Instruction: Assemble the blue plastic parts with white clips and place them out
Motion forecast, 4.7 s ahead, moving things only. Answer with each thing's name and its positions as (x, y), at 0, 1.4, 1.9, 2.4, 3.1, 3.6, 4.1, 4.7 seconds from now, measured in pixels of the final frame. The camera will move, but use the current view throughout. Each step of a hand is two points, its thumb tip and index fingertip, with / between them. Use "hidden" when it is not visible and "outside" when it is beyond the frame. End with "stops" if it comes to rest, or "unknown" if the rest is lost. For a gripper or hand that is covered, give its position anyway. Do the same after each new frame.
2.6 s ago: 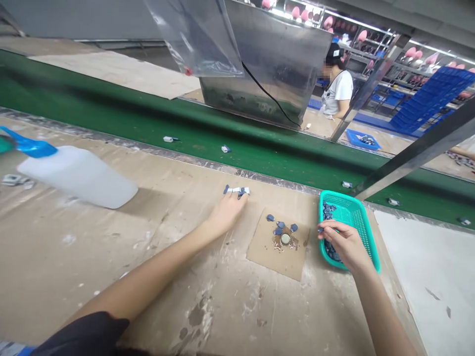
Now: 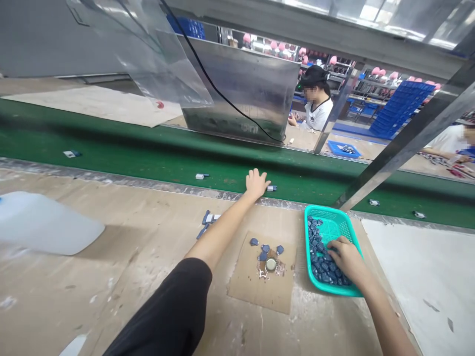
blue plastic part with white clip: hidden (251, 246) (264, 248) (272, 199) stops
blue plastic part with white clip: (201, 176) (201, 176) (201, 176) (215, 189) (245, 216) (250, 242) (257, 255) (275, 204)
small blue plastic cap: hidden (270, 249) (280, 246) hidden hidden hidden hidden hidden
left hand: (271, 183)/(269, 181) (265, 254)/(267, 243) (276, 253)/(278, 244) (271, 184)/(271, 179) (255, 223)/(256, 216) (261, 251)/(264, 238) (270, 263)/(271, 254) (278, 210)/(280, 206)
right hand: (331, 249)/(327, 249) (272, 249)/(285, 234) (277, 250)/(285, 239) (335, 253)/(323, 248) (281, 257)/(277, 251) (277, 260)/(278, 261) (275, 255)/(292, 252) (315, 243)/(315, 232)

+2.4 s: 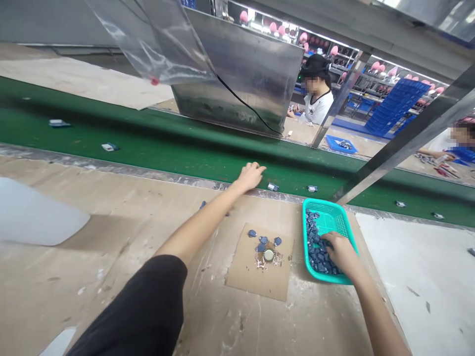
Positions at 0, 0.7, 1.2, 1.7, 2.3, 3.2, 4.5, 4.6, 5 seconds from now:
blue plastic part with white clip: (190, 185) (240, 210) (243, 238) (255, 250) (275, 197) (292, 189) stops
blue plastic part with white clip: (224, 209) (224, 209) (224, 209) (224, 209) (224, 209) (234, 199) (253, 246) (256, 250) (258, 254)
small blue plastic cap: hidden hidden hidden hidden hidden (293, 240) (276, 242) (275, 245) (275, 249)
left hand: (270, 176)/(269, 172) (255, 215)/(256, 208) (261, 243)/(263, 230) (271, 254)/(271, 245) (277, 203)/(279, 199) (236, 210)/(241, 194) (262, 249)/(262, 238) (267, 253)/(263, 241) (272, 260)/(263, 242)
right hand: (330, 245)/(319, 240) (280, 248)/(276, 243) (276, 251)/(278, 252) (275, 247)/(292, 244) (313, 235)/(313, 225) (294, 244)/(292, 235) (281, 245)/(297, 241) (279, 248)/(295, 243) (276, 254)/(290, 248)

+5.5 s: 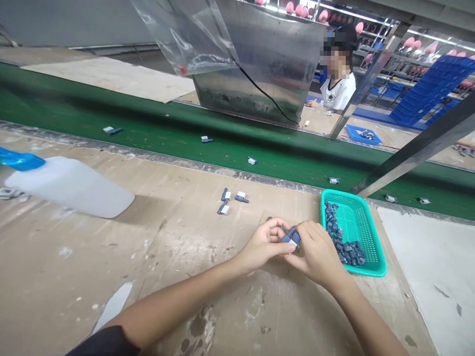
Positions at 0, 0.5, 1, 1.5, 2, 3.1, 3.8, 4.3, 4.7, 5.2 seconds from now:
blue plastic part with white clip: (291, 238) (299, 184) (303, 179) (303, 179) (303, 179) (303, 179) (303, 179) hidden hidden hidden
blue plastic part with white clip: (252, 161) (252, 161) (271, 166) (265, 211) (247, 236) (273, 261) (303, 189) (274, 170) stops
blue plastic part with white clip: (206, 139) (206, 139) (206, 139) (206, 139) (206, 139) (206, 139) (206, 139) (262, 157) (284, 164) (252, 229)
small blue plastic cap: hidden hidden (344, 226) (332, 226) (286, 242) (284, 252) hidden hidden hidden hidden
left hand: (298, 249)/(288, 231) (299, 193)/(299, 188) (271, 169)/(272, 166) (264, 215)/(267, 205) (264, 241)/(262, 230) (285, 262)/(271, 253) (292, 195)/(293, 192) (284, 166)/(287, 155) (284, 171)/(285, 163) (268, 235)/(271, 224)
right hand: (285, 251)/(292, 238) (337, 220)/(335, 209) (342, 229)/(342, 225) (332, 231)/(329, 223) (293, 243)/(283, 246) (274, 275)/(292, 233) (331, 237)/(332, 219) (360, 246)/(346, 244) (339, 238)/(335, 238) (292, 244)/(285, 245)

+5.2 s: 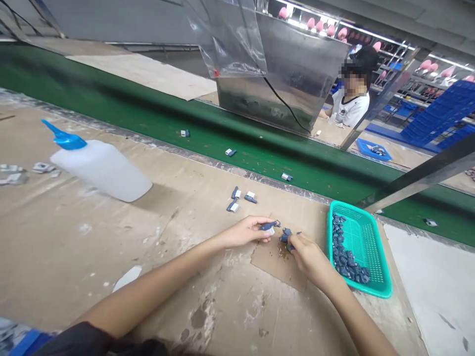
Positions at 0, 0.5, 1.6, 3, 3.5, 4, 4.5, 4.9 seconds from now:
blue plastic part with white clip: (269, 227) (286, 242) (313, 250) (314, 188) stops
blue plastic part with white clip: (230, 152) (230, 152) (230, 152) (292, 173) (286, 226) (282, 237) (285, 249) (291, 250)
small blue plastic cap: (290, 244) (294, 242) (308, 248) hidden hidden hidden hidden hidden
small blue plastic cap: hidden hidden hidden (355, 241) (304, 243) (292, 246) stops
left hand: (276, 237)/(278, 227) (290, 248)/(284, 243) (311, 258)/(295, 248) (286, 175)/(287, 174) (287, 232)/(290, 224) (285, 245)/(288, 234) (289, 251)/(287, 243) (293, 256)/(282, 248)
right hand: (296, 249)/(290, 250) (297, 246)/(313, 245) (300, 256)/(304, 250) (354, 242)/(352, 241) (306, 243)/(298, 239) (298, 249)/(294, 245) (293, 249)/(303, 247) (281, 254)/(288, 249)

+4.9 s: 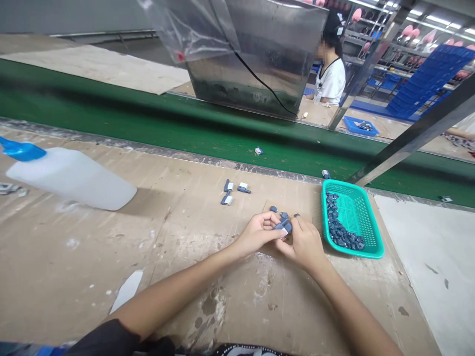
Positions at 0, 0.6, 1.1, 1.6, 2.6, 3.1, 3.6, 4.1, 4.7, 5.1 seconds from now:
blue plastic part with white clip: (283, 226) (315, 172) (321, 171) (321, 171) (321, 171) (321, 171) (321, 171) (321, 171) hidden hidden
blue plastic part with white clip: (258, 150) (258, 150) (295, 154) (279, 209) (271, 221) (283, 217) (314, 205) (291, 161) stops
blue plastic part with white clip: (243, 188) (243, 188) (243, 188) (243, 188) (243, 188) (243, 188) (243, 188) (243, 188) (246, 200) (247, 200)
small blue plastic cap: hidden hidden hidden (302, 228) (290, 226) (295, 221) hidden hidden hidden hidden
small blue plastic cap: hidden hidden hidden hidden hidden hidden hidden hidden (318, 216) (295, 223)
left hand: (290, 234)/(279, 229) (298, 169)/(297, 165) (279, 163)/(278, 159) (270, 212)/(278, 203) (284, 237)/(285, 229) (296, 232)/(289, 231) (310, 213)/(306, 211) (265, 168)/(267, 159) (247, 204)/(254, 198) (247, 203)/(255, 199)
right hand: (279, 235)/(286, 230) (342, 226)/(339, 224) (346, 216)/(339, 217) (304, 229)/(298, 227) (295, 227)/(309, 223) (291, 240)/(298, 224) (309, 219)/(311, 206) (339, 219)/(333, 214) (320, 217)/(318, 214) (298, 224)/(295, 221)

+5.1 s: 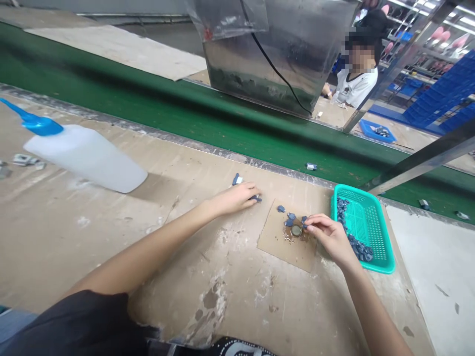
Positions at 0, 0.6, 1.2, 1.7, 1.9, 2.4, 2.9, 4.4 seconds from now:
blue plastic part with white clip: (257, 198) (279, 223) (292, 232) (302, 247) (312, 247) (296, 158) (306, 162) (306, 162)
blue plastic part with white clip: (236, 193) (236, 193) (236, 193) (236, 193) (236, 193) (236, 195) (237, 197) (284, 233)
small blue plastic cap: (304, 226) (301, 227) (301, 232) (305, 247) (313, 248) hidden hidden hidden
left hand: (256, 200)/(263, 197) (283, 235)/(282, 226) (300, 241)/(298, 232) (304, 259)/(296, 252) (316, 259)/(307, 254) (293, 159)/(291, 148) (240, 200)/(243, 195) (284, 241)/(288, 229)
right hand: (308, 228)/(305, 225) (304, 230)/(309, 228) (304, 241)/(312, 233) (288, 255)/(303, 250) (297, 253)/(308, 249) (345, 229)/(342, 224) (350, 227)/(350, 223) (297, 235)/(311, 235)

